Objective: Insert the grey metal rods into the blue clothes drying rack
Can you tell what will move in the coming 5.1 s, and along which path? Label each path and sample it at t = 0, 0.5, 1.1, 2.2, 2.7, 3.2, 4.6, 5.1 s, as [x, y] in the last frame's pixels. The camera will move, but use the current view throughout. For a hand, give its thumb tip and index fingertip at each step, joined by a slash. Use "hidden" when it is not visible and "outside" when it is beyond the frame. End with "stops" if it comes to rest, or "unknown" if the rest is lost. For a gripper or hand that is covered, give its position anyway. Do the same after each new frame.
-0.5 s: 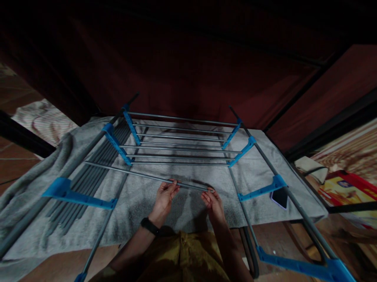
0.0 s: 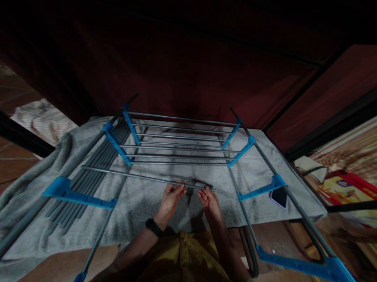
grey metal rod: [154, 179] [170, 181] [184, 182] [185, 183] [183, 187] [189, 187] stops
left hand: [185, 186]/[180, 184] [178, 180]/[174, 180] [166, 180]/[164, 182] unknown
right hand: [205, 186]/[207, 191] [218, 182]/[218, 186] [223, 179]/[223, 181] [221, 176]/[223, 180] [225, 182]/[225, 185] [225, 186]/[227, 188] [226, 187]/[231, 188] unknown

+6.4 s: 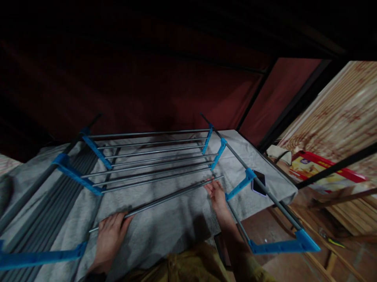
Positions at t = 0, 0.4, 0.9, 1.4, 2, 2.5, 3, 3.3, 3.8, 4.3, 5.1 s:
left hand: [129, 219]/[129, 217] [125, 218]/[128, 216] [120, 217]/[122, 214] [114, 217]/[116, 215] [115, 216]/[116, 213] [114, 216]/[113, 213] [109, 215]/[99, 217] [110, 213]/[99, 220] [122, 211]/[118, 212] [128, 211]/[124, 211] [129, 213]/[123, 211]
right hand: [212, 181]/[215, 183] [217, 175]/[218, 178] [219, 174]/[221, 178] [220, 175]/[221, 179] [210, 186]/[214, 188] [211, 188]/[214, 191] stops

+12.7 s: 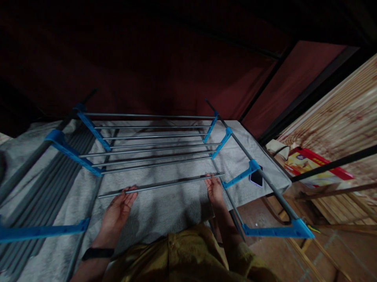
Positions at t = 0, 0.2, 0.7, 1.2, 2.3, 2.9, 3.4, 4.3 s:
grey metal rod: [170, 183] [170, 183] [169, 183] [170, 182] [167, 181] [144, 174] [123, 168] [173, 177]
left hand: [127, 192]/[127, 190] [127, 193]/[127, 190] [127, 193]/[128, 190] [127, 193]/[125, 190] [135, 184]/[131, 186] [153, 174]/[151, 173] [168, 175]/[166, 170] [149, 186]/[155, 180]
right hand: [212, 177]/[213, 179] [212, 176]/[212, 179] [211, 176]/[212, 176] [211, 176]/[213, 179] [213, 178]/[215, 180] [201, 178]/[206, 180] [179, 185]/[181, 186] [200, 177]/[200, 174]

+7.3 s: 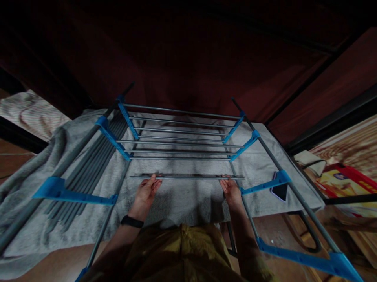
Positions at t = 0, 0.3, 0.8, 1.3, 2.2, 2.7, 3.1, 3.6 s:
grey metal rod: [187, 177] [188, 178] [184, 177] [183, 176] [184, 174] [191, 171] [188, 169] [180, 174]
right hand: [229, 178]/[229, 179] [229, 178]/[230, 180] [229, 178]/[230, 179] [228, 174]/[229, 178] [236, 169]/[236, 175] [241, 162]/[243, 166] [243, 160]/[243, 164] [232, 174]/[233, 176]

